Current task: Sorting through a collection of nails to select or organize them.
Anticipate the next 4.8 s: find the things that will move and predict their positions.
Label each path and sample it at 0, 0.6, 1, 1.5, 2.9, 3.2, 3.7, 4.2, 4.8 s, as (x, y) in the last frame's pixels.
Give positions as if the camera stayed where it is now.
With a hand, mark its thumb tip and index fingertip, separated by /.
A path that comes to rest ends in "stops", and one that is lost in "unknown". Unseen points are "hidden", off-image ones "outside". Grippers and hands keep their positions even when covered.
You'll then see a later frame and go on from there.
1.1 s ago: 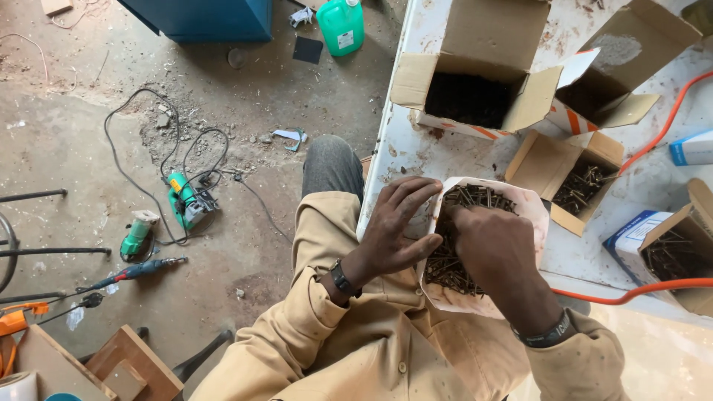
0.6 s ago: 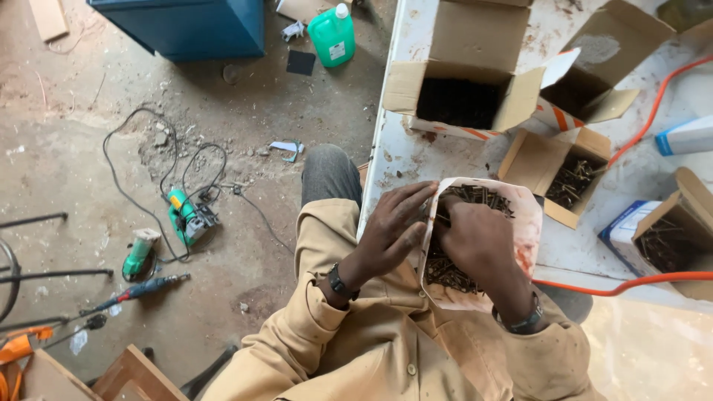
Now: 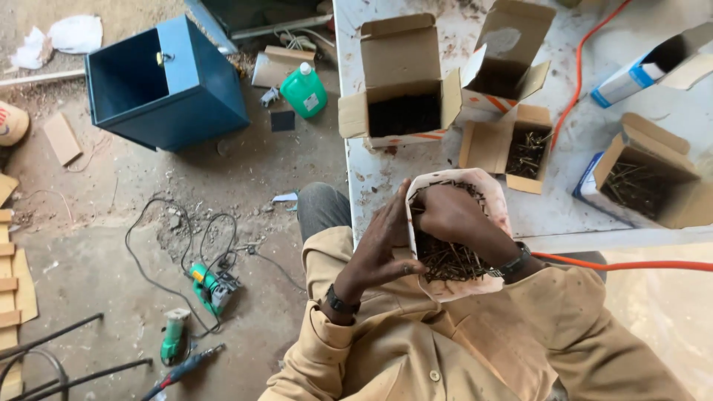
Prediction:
small bunch of nails: hidden hidden hidden (458, 233) (487, 253) (493, 264) (502, 268) (495, 251) (498, 238)
left hand: (426, 278)/(403, 186) (425, 275)/(397, 185) (426, 272)/(398, 183) (453, 278)/(436, 236) (471, 264)/(479, 241) (481, 279)/(485, 251) (498, 309)/(501, 272) (416, 279)/(422, 258) (384, 239)/(394, 214)
right hand: (417, 212)/(425, 217) (397, 229)/(403, 236) (407, 224)/(398, 227) (462, 231)/(449, 232) (497, 254)/(493, 260) (511, 257)/(500, 262) (525, 243)/(500, 263) (513, 227)/(496, 227) (432, 234)/(420, 231)

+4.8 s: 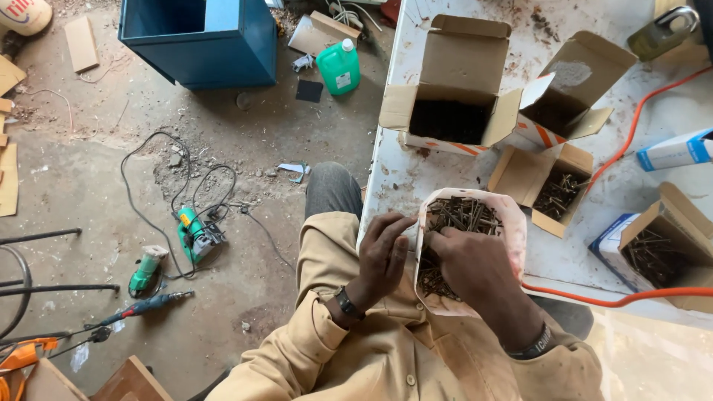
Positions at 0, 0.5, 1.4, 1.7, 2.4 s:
right hand: (443, 247)/(431, 241) (529, 258)/(511, 272) (462, 262)/(452, 271) (484, 245)/(477, 244) (445, 215)/(453, 208)

